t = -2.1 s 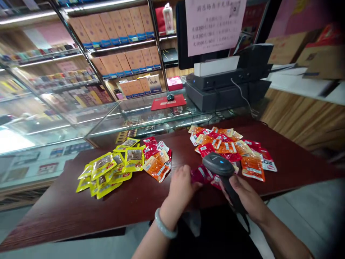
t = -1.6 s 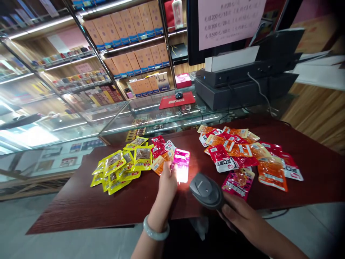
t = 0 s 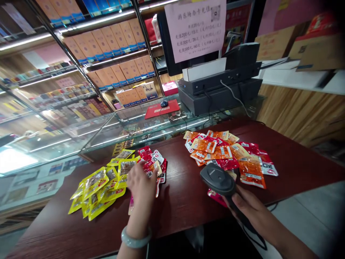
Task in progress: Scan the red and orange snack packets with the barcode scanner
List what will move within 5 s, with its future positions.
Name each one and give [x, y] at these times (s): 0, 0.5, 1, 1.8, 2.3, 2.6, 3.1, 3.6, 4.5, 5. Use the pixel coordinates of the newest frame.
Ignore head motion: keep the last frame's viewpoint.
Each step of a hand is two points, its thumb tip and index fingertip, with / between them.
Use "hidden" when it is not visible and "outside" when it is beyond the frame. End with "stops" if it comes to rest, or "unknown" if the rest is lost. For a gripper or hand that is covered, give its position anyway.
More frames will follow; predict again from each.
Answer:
black barcode scanner: [223, 187] [244, 185] [233, 188] [217, 194] [205, 184] [207, 185] [200, 182] [221, 178] [230, 178] [221, 178]
red and white snack packet: [147, 168] [140, 181] stops
magenta snack packet: [217, 196] [224, 182] [189, 176] [175, 172] [175, 172] [158, 169] [169, 172] [134, 176] stops
orange snack packet: hidden hidden hidden hidden hidden hidden hidden hidden [197, 146] [186, 145]
left hand: [158, 168]/[150, 164] [228, 195]/[211, 182] [188, 178]/[185, 182] [184, 182]/[179, 184] [172, 174]/[180, 179] [164, 177]/[162, 181] [173, 178]/[173, 181] [170, 171]/[174, 166] [203, 151]/[191, 141] [192, 150]/[173, 138]
right hand: [231, 192]/[219, 189] [248, 189]/[239, 192] [240, 193]/[231, 197] [223, 198]/[216, 201] [209, 188]/[204, 198] [213, 190]/[210, 203] [203, 185]/[198, 194] [227, 181]/[220, 184] [236, 180]/[226, 182] [226, 181]/[218, 183]

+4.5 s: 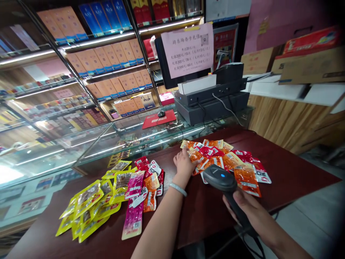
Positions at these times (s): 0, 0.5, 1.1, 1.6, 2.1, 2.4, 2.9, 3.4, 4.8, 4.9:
black barcode scanner: [226, 187] [217, 187] [192, 195] [213, 190] [209, 187] [202, 186] [208, 191] [214, 187] [223, 190] [226, 190]
orange snack packet: [194, 155] [183, 155] [165, 169] [135, 175] [135, 175] [135, 175] [135, 175] [135, 175] hidden hidden
orange snack packet: hidden hidden hidden [191, 162] [186, 170] [181, 176] [143, 187] [145, 183] hidden hidden
red and white snack packet: hidden hidden hidden hidden hidden hidden [190, 157] [191, 158] [138, 182] [138, 182]
left hand: [200, 160]/[188, 150] [189, 160]/[170, 148] [165, 174]/[145, 158] [191, 169]/[182, 162] [186, 179]/[178, 172] [180, 185]/[173, 179] [169, 173]/[162, 162] [193, 165]/[183, 158] [207, 166]/[204, 159] [209, 168]/[203, 157]
right hand: [231, 189]/[223, 191] [222, 191]/[215, 193] [195, 199]/[192, 203] [218, 194]/[212, 195] [213, 189]/[212, 199] [204, 189]/[206, 201] [211, 194]/[209, 202] [219, 190]/[216, 197] [228, 195]/[221, 197] [233, 194]/[224, 193]

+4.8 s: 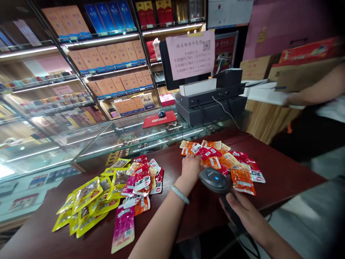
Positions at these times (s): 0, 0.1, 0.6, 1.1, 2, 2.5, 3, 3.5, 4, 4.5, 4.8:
black barcode scanner: [220, 188] [223, 188] [221, 191] [202, 198] [222, 191] [215, 192] [234, 192] [239, 193] [217, 195] [222, 196] [234, 196]
orange snack packet: hidden hidden [193, 168] [179, 167] [150, 174] stops
orange snack packet: hidden hidden [198, 188] [198, 183] [198, 175] [173, 176] [165, 199] stops
red and white snack packet: hidden hidden hidden hidden [214, 167] [214, 167] [214, 169] [210, 173] [185, 183] [178, 179] [166, 183]
left hand: [205, 166]/[203, 159] [207, 167]/[202, 158] [192, 161]/[192, 165] [173, 163]/[175, 165] [199, 185]/[191, 177] [174, 180]/[165, 172] [210, 184]/[205, 167] [201, 181]/[197, 178] [177, 187]/[175, 186] [180, 176]/[177, 169] [212, 172]/[204, 164]
right hand: [225, 191]/[218, 194] [229, 191]/[221, 191] [226, 194]/[218, 196] [206, 201]/[201, 205] [227, 194]/[220, 197] [222, 193]/[214, 198] [241, 196]/[237, 208] [246, 197]/[236, 203] [224, 197]/[214, 197] [228, 200]/[218, 201] [242, 201]/[229, 200]

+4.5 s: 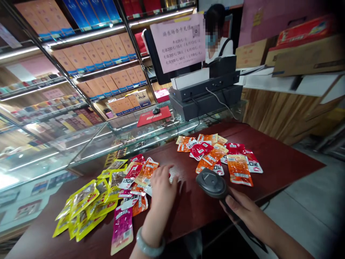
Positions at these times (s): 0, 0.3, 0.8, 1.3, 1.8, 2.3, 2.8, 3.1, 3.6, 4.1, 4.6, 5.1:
black barcode scanner: [217, 191] [230, 190] [226, 183] [224, 184] [225, 187] [220, 188] [214, 190] [218, 184] [215, 182] [209, 181] [214, 192] [228, 188]
red and white snack packet: [171, 177] [159, 182] [159, 182] [159, 182] [159, 182] [159, 182] [159, 182] [159, 182] hidden hidden hidden hidden
red and white snack packet: [201, 150] [201, 150] [205, 150] [203, 160] [198, 171] [181, 168] [163, 166] [143, 172] [142, 174] [142, 174] hidden hidden
orange snack packet: [184, 147] [184, 147] [184, 147] [184, 147] [184, 147] [184, 147] [184, 147] [184, 147] [188, 155] [184, 167] [164, 171] [159, 178]
left hand: [175, 173]/[172, 166] [208, 167]/[200, 159] [207, 164]/[202, 153] [202, 168]/[194, 162] [188, 173]/[190, 174] [170, 176]/[176, 174] [153, 177]/[156, 176] [147, 172]/[149, 169] [186, 159]/[181, 150] [183, 173]/[176, 164] [168, 167]/[161, 159] [211, 164]/[200, 159]
right hand: [223, 195]/[214, 195] [237, 195]/[225, 194] [234, 186]/[223, 187] [231, 188]/[225, 195] [231, 190]/[222, 187] [227, 191]/[218, 190] [220, 191]/[211, 191] [223, 185]/[215, 184] [221, 182]/[215, 189] [213, 183]/[208, 189] [220, 195]/[210, 194] [235, 192]/[228, 199]

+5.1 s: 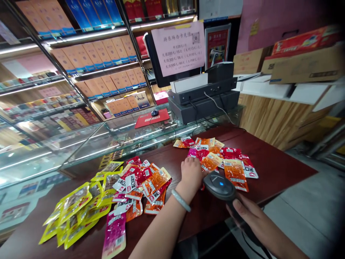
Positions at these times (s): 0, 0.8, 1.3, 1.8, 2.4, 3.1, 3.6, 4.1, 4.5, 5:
black barcode scanner: [224, 194] [213, 187] [219, 188] [214, 191] [208, 189] [217, 177] [205, 172] [196, 169] [206, 163] [209, 168]
orange snack packet: [210, 163] [186, 171] [149, 173] [149, 173] hidden hidden hidden hidden hidden hidden
orange snack packet: [188, 189] [188, 189] [188, 189] [187, 180] [146, 171] [136, 176] [136, 176] hidden hidden hidden
magenta snack packet: [197, 153] [197, 153] [197, 153] [197, 153] [197, 153] [196, 152] [182, 168] [151, 167] [166, 157] [166, 157]
red and white snack packet: [187, 142] [187, 142] [187, 142] [187, 142] [187, 142] [187, 142] [187, 142] [187, 142] [188, 142] [189, 160]
orange snack packet: [179, 145] [179, 145] [179, 145] [179, 145] [179, 145] [179, 145] [179, 145] [179, 145] [177, 143] [178, 159]
left hand: [208, 168]/[197, 163] [182, 183]/[175, 175] [191, 187]/[181, 181] [185, 189]/[180, 181] [157, 173]/[149, 165] [197, 158]/[187, 155] [182, 173]/[177, 169] [156, 163]/[148, 156] [194, 148]/[189, 139] [197, 172]/[193, 164]
right hand: [231, 198]/[223, 204] [218, 191]/[210, 192] [224, 191]/[219, 198] [219, 194]/[211, 195] [213, 193]/[206, 197] [221, 178]/[220, 189] [209, 171]/[211, 184] [198, 170]/[203, 181] [210, 163]/[211, 174] [213, 167]/[213, 178]

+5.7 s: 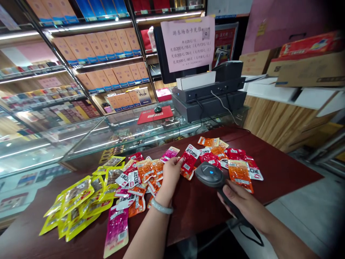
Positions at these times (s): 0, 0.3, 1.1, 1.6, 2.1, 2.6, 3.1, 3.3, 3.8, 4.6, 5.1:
black barcode scanner: [215, 182] [208, 183] [211, 183] [207, 182] [223, 189] [237, 184] [232, 183] [219, 187] [215, 192] [235, 186] [219, 184]
red and white snack packet: [189, 158] [185, 155] [157, 155] [157, 155] hidden hidden hidden hidden hidden hidden hidden
orange snack packet: [187, 173] [187, 173] [186, 167] [185, 161] [162, 153] [159, 154] [159, 154] [159, 154] [159, 154] hidden hidden
red and white snack packet: hidden [206, 155] [206, 155] [206, 155] [206, 155] [210, 153] [196, 159] [185, 160] [150, 165] [151, 156] [151, 156]
red and white snack packet: hidden hidden hidden hidden hidden hidden hidden [223, 166] [223, 166] [210, 168] [193, 171]
left hand: [182, 158]/[183, 165] [175, 155]/[178, 161] [183, 167]/[177, 162] [181, 155]/[182, 157] [166, 152]/[158, 144] [215, 162]/[204, 160] [198, 157]/[193, 160] [189, 163]/[183, 166] [164, 163]/[157, 160] [203, 176]/[192, 159] [189, 178]/[178, 162]
right hand: [221, 184]/[219, 193] [213, 186]/[212, 196] [216, 185]/[215, 196] [213, 185]/[209, 193] [231, 192]/[222, 194] [245, 187]/[243, 202] [239, 186]/[234, 196] [226, 189]/[221, 197] [221, 195]/[213, 197] [242, 188]/[232, 192] [225, 188]/[221, 197]

